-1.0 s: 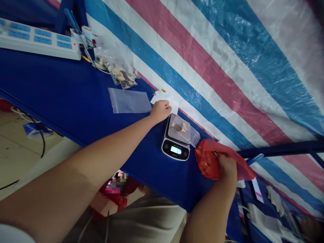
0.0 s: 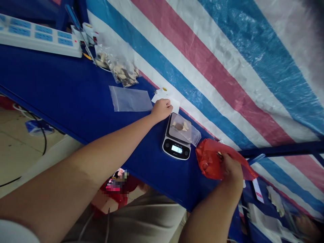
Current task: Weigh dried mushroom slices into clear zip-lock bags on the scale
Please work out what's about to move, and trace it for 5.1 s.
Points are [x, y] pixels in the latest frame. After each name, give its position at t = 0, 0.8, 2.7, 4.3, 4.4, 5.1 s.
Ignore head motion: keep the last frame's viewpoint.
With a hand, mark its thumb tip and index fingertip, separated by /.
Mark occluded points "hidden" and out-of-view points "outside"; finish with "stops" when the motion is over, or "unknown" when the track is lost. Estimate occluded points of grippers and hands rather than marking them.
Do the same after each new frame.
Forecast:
left hand: [169, 108]/[165, 108] [170, 107]/[165, 108] [169, 108]/[165, 108] [170, 108]/[165, 108] [170, 108]/[166, 108] [176, 110]/[169, 111]

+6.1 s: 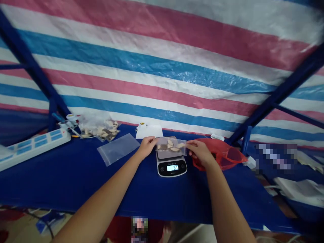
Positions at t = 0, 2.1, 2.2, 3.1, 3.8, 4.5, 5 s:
clear zip-lock bag of mushroom slices: [171, 146] [171, 146] [171, 146] [171, 145] [174, 140] [150, 129] [103, 125]
left hand: [159, 138]/[152, 145] [153, 134]/[147, 142] [152, 134]/[147, 142] [152, 135]/[147, 142] [174, 143]/[185, 130] [151, 115]/[148, 117] [112, 124]/[100, 125]
right hand: [186, 144]/[187, 145] [194, 137]/[192, 144] [193, 137]/[192, 144] [186, 140]/[187, 145] [183, 142]/[182, 138] [191, 136]/[193, 134] [193, 135]/[194, 135]

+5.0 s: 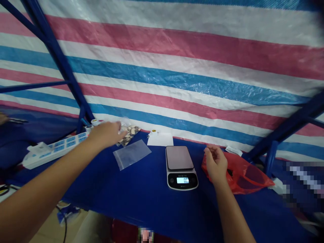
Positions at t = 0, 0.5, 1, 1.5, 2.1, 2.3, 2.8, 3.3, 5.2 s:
clear zip-lock bag: [132, 154] [138, 153] [116, 186] [146, 209] [151, 203] [151, 203] [151, 203] [151, 204] [150, 206]
left hand: [128, 131]/[118, 131] [126, 154]/[122, 146] [114, 155]/[117, 156] [140, 180]/[141, 178] [139, 180]/[140, 178] stops

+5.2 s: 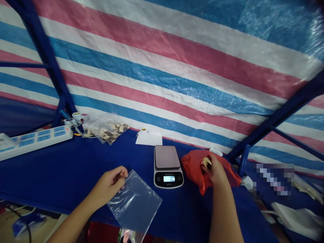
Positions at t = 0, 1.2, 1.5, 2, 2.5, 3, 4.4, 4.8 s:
clear zip-lock bag: [135, 205] [156, 200] [156, 203] [155, 208] [155, 209] [152, 205] [134, 217] [131, 217]
handful of dried mushroom slices: hidden [173, 153] [165, 155] [160, 166] [164, 175] [162, 176] [147, 189] [145, 192]
left hand: [127, 179]/[125, 179] [158, 177]/[162, 181] [154, 184]/[165, 186] [154, 181]/[161, 185] [156, 178]/[152, 186] [156, 179]/[150, 190] [148, 172]/[143, 172] [149, 169]/[149, 167]

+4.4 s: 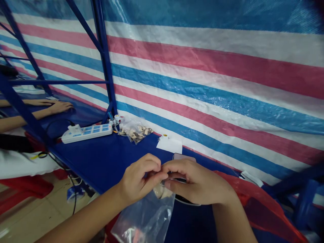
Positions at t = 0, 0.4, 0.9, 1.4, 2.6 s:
clear zip-lock bag: [147, 216] [144, 215] [154, 206] [155, 201] [193, 164]
handful of dried mushroom slices: [162, 190] [160, 192] [161, 181] [158, 218] [185, 163]
left hand: [165, 174]/[161, 173] [167, 172]/[166, 169] [151, 154]/[144, 175] [155, 146]/[158, 157] [149, 167]/[149, 168]
right hand: [166, 186]/[163, 188] [158, 186]/[158, 193] [159, 169]/[159, 180] [164, 164]/[167, 177] [224, 186]/[221, 184]

